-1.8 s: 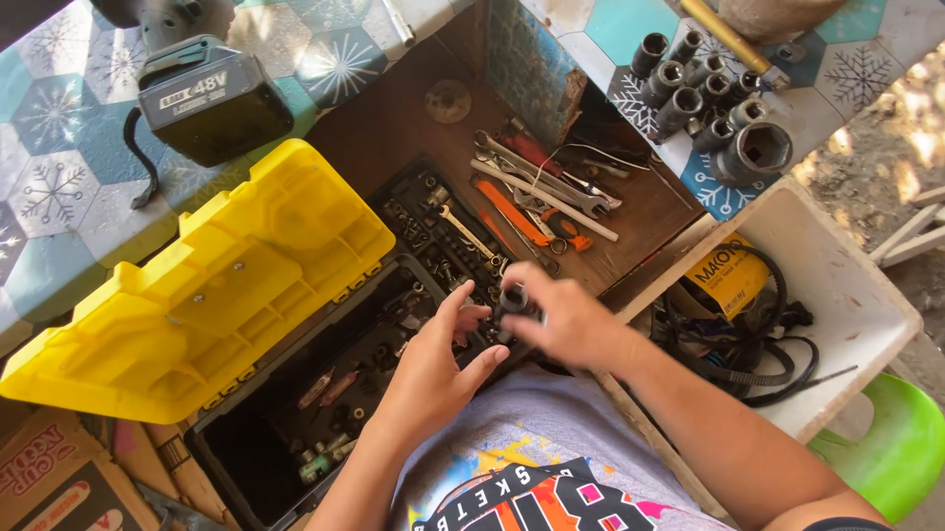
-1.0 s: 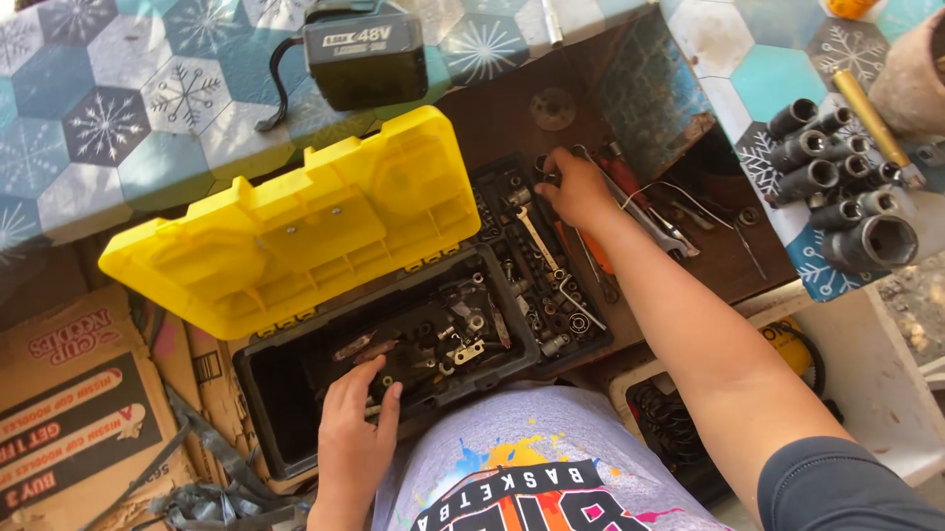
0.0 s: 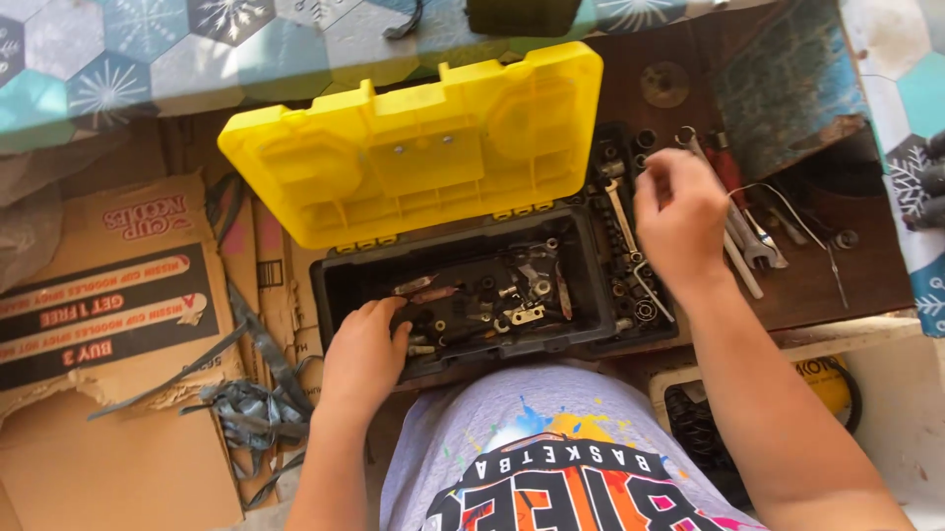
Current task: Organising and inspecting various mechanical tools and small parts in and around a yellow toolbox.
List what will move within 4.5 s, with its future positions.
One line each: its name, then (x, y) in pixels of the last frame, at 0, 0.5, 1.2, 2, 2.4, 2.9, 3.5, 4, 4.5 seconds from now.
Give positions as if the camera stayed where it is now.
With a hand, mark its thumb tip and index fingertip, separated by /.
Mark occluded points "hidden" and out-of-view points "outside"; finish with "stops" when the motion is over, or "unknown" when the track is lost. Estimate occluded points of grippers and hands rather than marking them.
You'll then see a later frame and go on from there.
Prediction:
white tube with teal cap: (414, 351) (414, 351) (539, 285) (744, 178) outside hidden hidden hidden hidden
left hand: (407, 322)/(400, 298) (386, 311)/(399, 303) (412, 357)/(403, 345) (504, 324)/(495, 285) (502, 321)/(496, 287) (434, 310)/(436, 271) (399, 319)/(412, 303) (399, 320)/(406, 311) (354, 314)/(358, 299)
right hand: (636, 183)/(640, 168) (492, 291)/(476, 284) (474, 330)/(459, 320) (750, 183)/(767, 154) outside (572, 273)/(554, 243) (472, 322)/(443, 317) (457, 300)/(438, 276) (417, 320)/(403, 322)

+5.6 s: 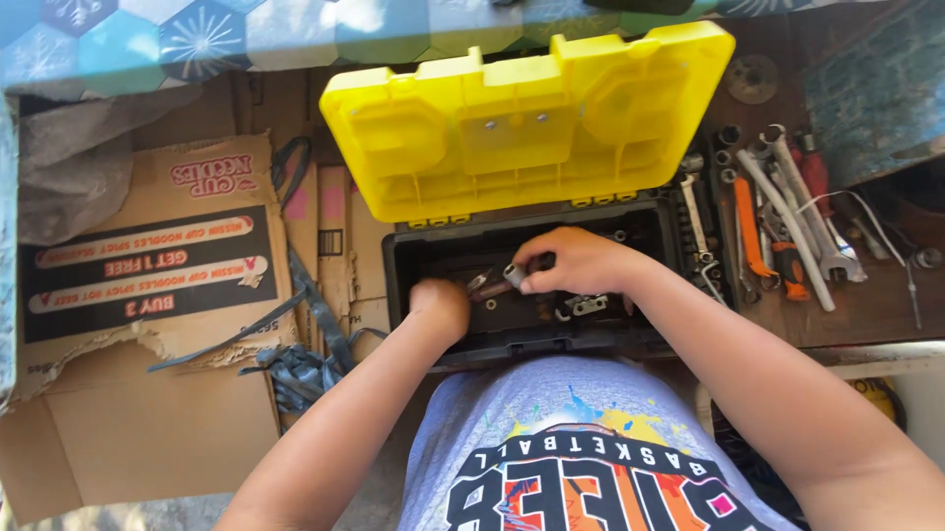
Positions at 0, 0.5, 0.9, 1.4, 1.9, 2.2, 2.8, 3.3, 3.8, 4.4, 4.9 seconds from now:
silver socket: (515, 276) (787, 273) (776, 262) hidden hidden hidden hidden hidden hidden hidden hidden
grey steel socket: hidden hidden (479, 320) (491, 314) (662, 297) (694, 321) (813, 225) (800, 212) hidden hidden hidden
small flattened silver-pink tube: (478, 280) (478, 280) (478, 280) (478, 280) (478, 280) (478, 280) (478, 280) (478, 280) (478, 280) (491, 254) hidden
small flattened pink tube: (492, 291) (492, 291) (492, 291) (492, 291) (492, 291) (492, 291) (492, 291) (492, 291) (492, 291) (530, 281) (613, 231)
left hand: (454, 311)/(453, 306) (480, 326)/(461, 296) (485, 322)/(484, 300) (492, 315)/(481, 307) (650, 307)/(644, 288) (715, 392)/(723, 273) (606, 309)/(592, 256) (553, 290)/(550, 259) (471, 292)/(477, 276) (486, 282)/(476, 269) (516, 265)/(524, 246)
right hand: (527, 290)/(518, 270) (820, 275)/(774, 268) (767, 255)/(775, 254) (750, 280)/(762, 242) (724, 281)/(685, 250) (706, 283)/(674, 283) (791, 214)/(781, 206) (791, 218)/(795, 198) (581, 300)/(567, 281) (547, 289)/(538, 271) (589, 238)/(590, 240)

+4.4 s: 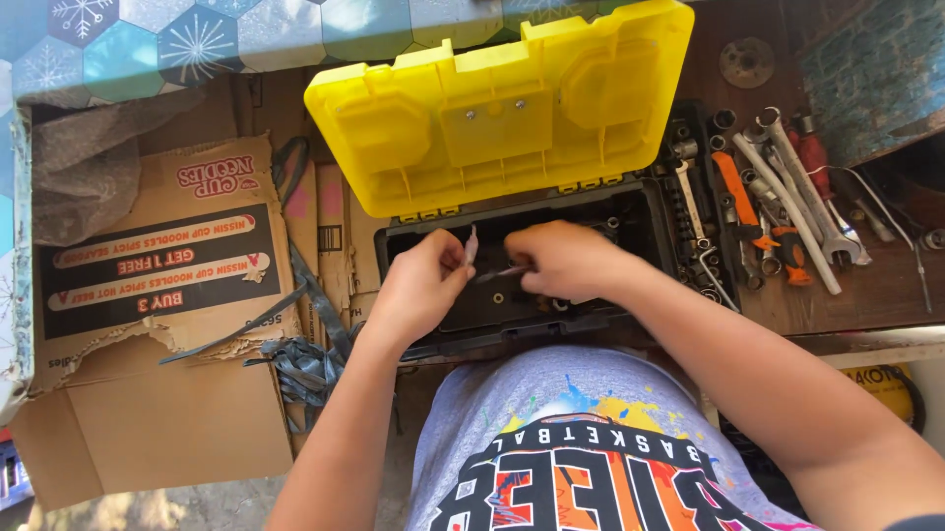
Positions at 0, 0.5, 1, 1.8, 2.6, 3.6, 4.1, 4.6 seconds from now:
small flattened silver-pink tube: (471, 246) hidden hidden hidden hidden hidden hidden outside
small flattened pink tube: (512, 271) (587, 218) hidden hidden (617, 257) hidden hidden outside
dark hex key: hidden hidden hidden (375, 280) (586, 248) (893, 121) outside outside
left hand: (467, 274)/(457, 262) (494, 255)/(502, 236) (455, 261)/(456, 261) (387, 298)/(382, 291) (583, 279)/(584, 252) (610, 307)/(612, 278) (614, 312)/(613, 284) (618, 306)/(617, 279)
right hand: (529, 278)/(520, 261) (564, 225)/(567, 227) (538, 274)/(538, 269) (448, 314)/(437, 310) (580, 259)/(574, 241) outside outside unknown

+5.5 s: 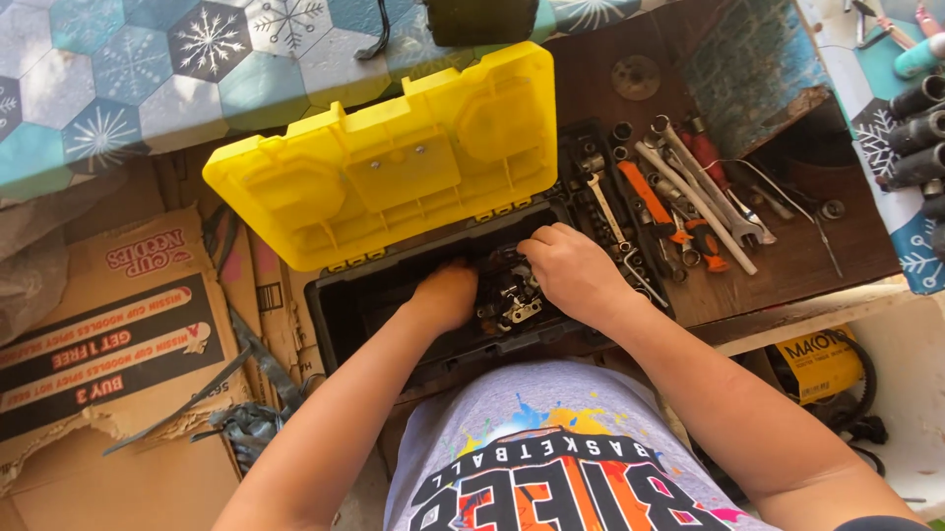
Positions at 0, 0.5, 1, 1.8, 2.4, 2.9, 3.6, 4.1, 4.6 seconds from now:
long dark metal rod: (499, 263) (488, 287) (566, 288) outside (573, 12) stops
grey metal bracket with ring end: (523, 310) (523, 310) (523, 310) (523, 310) (523, 310) (523, 310) (487, 283) (507, 274) (502, 290)
small clear plastic bag: hidden hidden hidden hidden hidden hidden (462, 282) (483, 294) (484, 316)
left hand: (467, 297)/(474, 276) (476, 304)/(473, 293) (539, 313)/(544, 273) (497, 323)/(491, 287) (483, 329)/(469, 294) (505, 298)/(528, 272) (453, 286)/(452, 289) (467, 322)/(463, 291) (482, 308)/(470, 268)
right hand: (536, 257)/(525, 248) (553, 276)/(544, 251) (610, 289)/(609, 276) (597, 29)/(593, 28) (636, 213)/(633, 197) (591, 259)/(581, 248) (522, 295)/(513, 261) (530, 280)/(518, 274) (533, 285)/(516, 277)

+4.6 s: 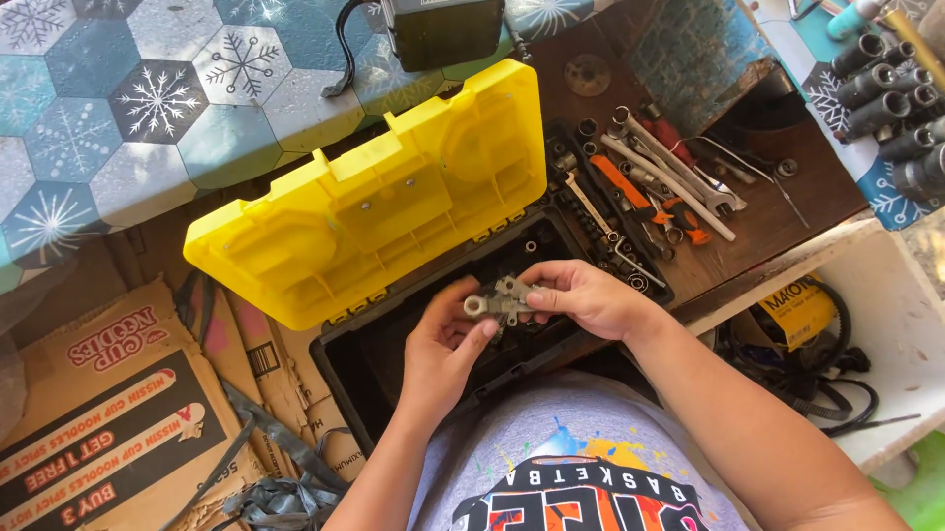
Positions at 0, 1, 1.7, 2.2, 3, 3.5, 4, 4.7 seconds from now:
grey metal bracket with ring end: (503, 301) (504, 299) (609, 112) outside hidden hidden hidden hidden
small clear plastic bag: (493, 330) (498, 325) (491, 300) (501, 294) (490, 306) (478, 304) (465, 296) (226, 362)
left hand: (490, 323)/(471, 287) (481, 318)/(481, 298) (495, 322)/(478, 275) (502, 328)/(492, 286) (451, 379)/(454, 321) (474, 334)/(454, 303) (446, 313)/(441, 290) (372, 339)/(365, 322)
right hand: (534, 290)/(515, 286) (543, 280)/(521, 270) (655, 128)/(644, 117) outside (521, 307)/(487, 280) (490, 310)/(489, 304) (499, 304)/(490, 287) (506, 291)/(490, 279)

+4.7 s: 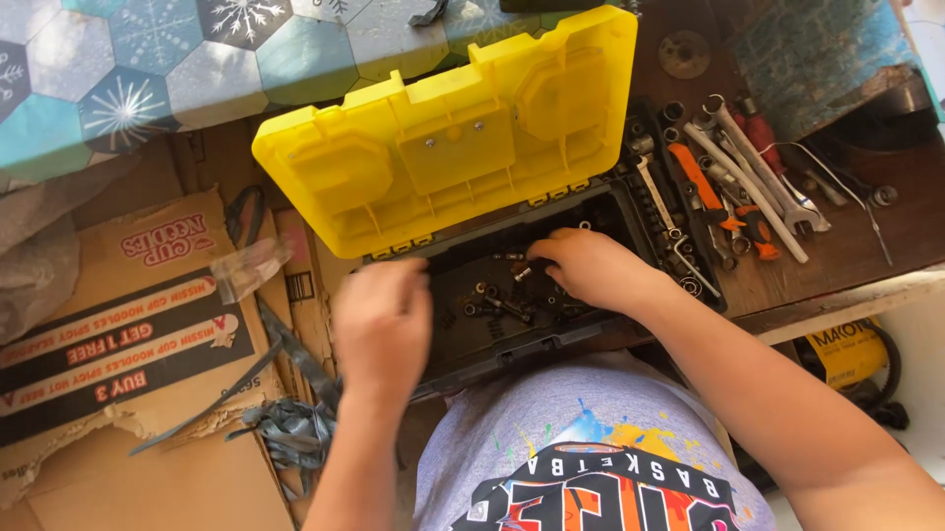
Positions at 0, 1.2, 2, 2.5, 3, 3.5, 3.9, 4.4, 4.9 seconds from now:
dark coil spring: hidden hidden hidden (501, 303) (525, 286) (465, 309) (501, 309) (548, 353) (551, 361)
dark coil spring: hidden hidden hidden hidden hidden (445, 312) (447, 342) hidden hidden
left hand: (412, 285)/(409, 266) (479, 333)/(481, 288) (465, 304)/(467, 292) (434, 315)/(446, 309) (441, 320)/(452, 309) (452, 307)/(451, 289) (493, 343)/(469, 304) (573, 439)/(547, 291) (584, 402)/(556, 300)
right hand: (551, 268)/(536, 252) (549, 290)/(529, 271) (543, 291)/(519, 276) (529, 306)/(509, 291) (530, 304)/(523, 285) (474, 329)/(461, 320) (513, 333)/(493, 306) (548, 383)/(527, 342) (547, 378)/(542, 350)

